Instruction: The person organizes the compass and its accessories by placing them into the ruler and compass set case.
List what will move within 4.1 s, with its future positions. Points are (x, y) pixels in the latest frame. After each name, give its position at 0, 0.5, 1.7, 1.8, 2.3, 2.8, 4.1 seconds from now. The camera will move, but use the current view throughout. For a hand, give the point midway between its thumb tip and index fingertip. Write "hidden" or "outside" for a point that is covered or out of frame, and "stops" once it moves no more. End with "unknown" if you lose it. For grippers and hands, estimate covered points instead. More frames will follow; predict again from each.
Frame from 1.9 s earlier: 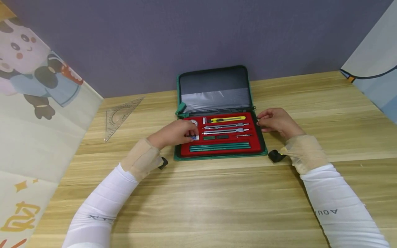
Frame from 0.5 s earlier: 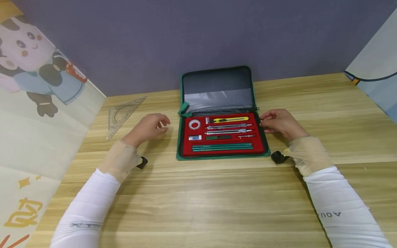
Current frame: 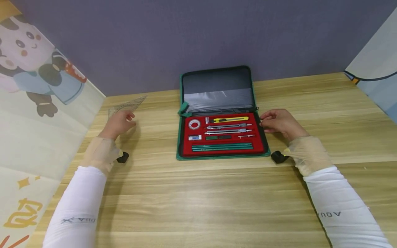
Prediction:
clear plastic triangle ruler: (123, 110) (123, 110) (121, 113) (121, 113) (122, 112) (122, 111) (132, 93)
left hand: (134, 120) (118, 123) (120, 128) (121, 128) (114, 122) (113, 111) (121, 95)
right hand: (263, 120) (263, 121) (263, 120) (263, 120) (263, 121) (264, 121) (266, 98)

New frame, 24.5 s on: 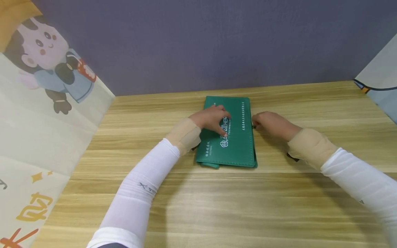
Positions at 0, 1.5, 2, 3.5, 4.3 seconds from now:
right hand: (260, 127) (264, 165) (261, 162) (229, 163) (214, 162)

